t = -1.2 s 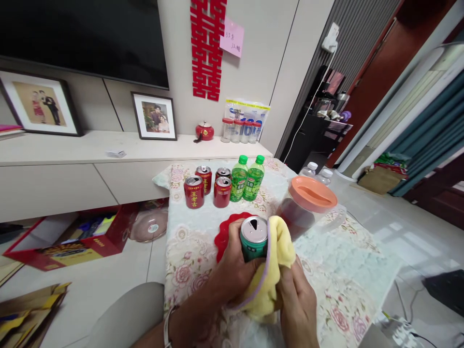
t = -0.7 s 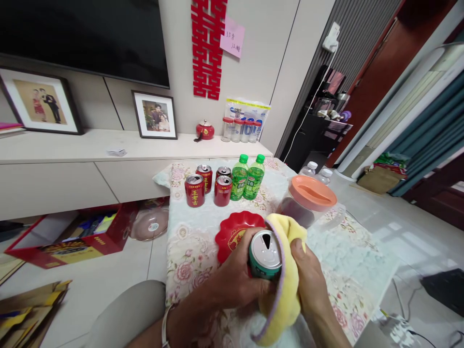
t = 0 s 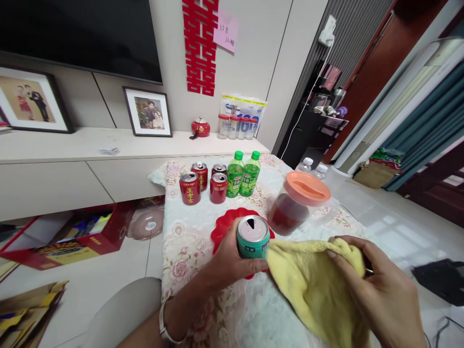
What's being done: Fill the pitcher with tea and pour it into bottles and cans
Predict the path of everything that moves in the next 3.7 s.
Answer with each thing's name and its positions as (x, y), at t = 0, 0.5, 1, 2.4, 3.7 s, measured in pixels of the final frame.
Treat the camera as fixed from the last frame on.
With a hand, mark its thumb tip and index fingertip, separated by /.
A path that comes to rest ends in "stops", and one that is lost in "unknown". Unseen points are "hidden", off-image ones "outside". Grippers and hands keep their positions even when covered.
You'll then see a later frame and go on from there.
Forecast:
teal drink can: (253, 239) (255, 242) (264, 252) hidden (259, 245)
yellow cloth: (319, 288) (274, 284) (276, 285) (265, 289) (286, 285)
left hand: (272, 267)/(260, 227) (272, 267)/(262, 228) (278, 282)/(267, 234) unknown
right hand: (328, 251)/(336, 241) (283, 252)/(282, 234) (287, 227)/(269, 230) (283, 238)/(273, 230) (276, 244)/(271, 236)

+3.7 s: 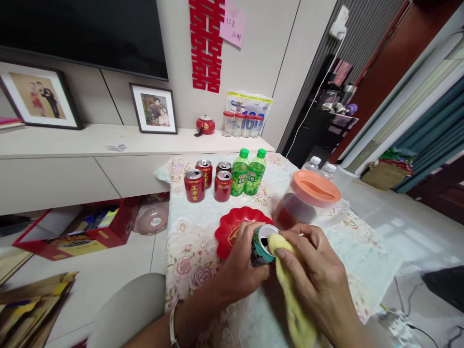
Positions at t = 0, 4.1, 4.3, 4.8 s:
teal drink can: (264, 246) hidden (260, 233) (268, 238)
yellow cloth: (294, 290) (262, 308) (263, 305) (265, 295)
right hand: (283, 246)/(278, 237) (265, 306)/(267, 276) (248, 345)/(249, 292) (277, 255)/(289, 222)

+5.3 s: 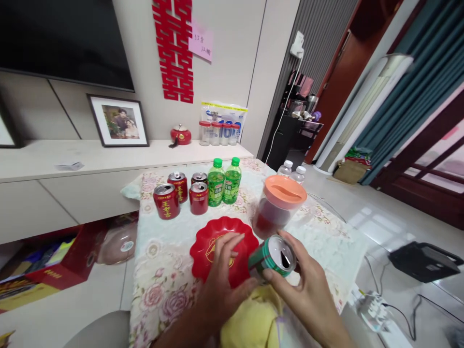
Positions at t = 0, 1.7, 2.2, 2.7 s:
teal drink can: (272, 259) (307, 197) stops
right hand: (268, 265)/(276, 234) (306, 195)/(310, 191) (303, 194)/(305, 191) (311, 209)/(314, 208)

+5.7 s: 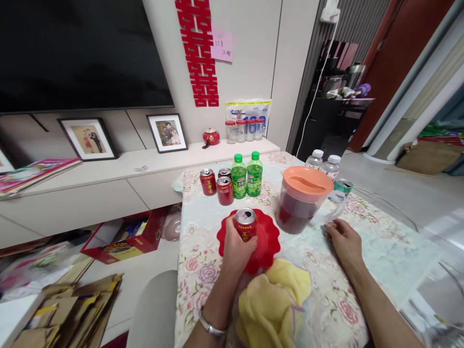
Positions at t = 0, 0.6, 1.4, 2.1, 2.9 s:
clear pitcher with orange lid: (301, 199) (301, 199) (309, 210) (305, 236) (292, 236)

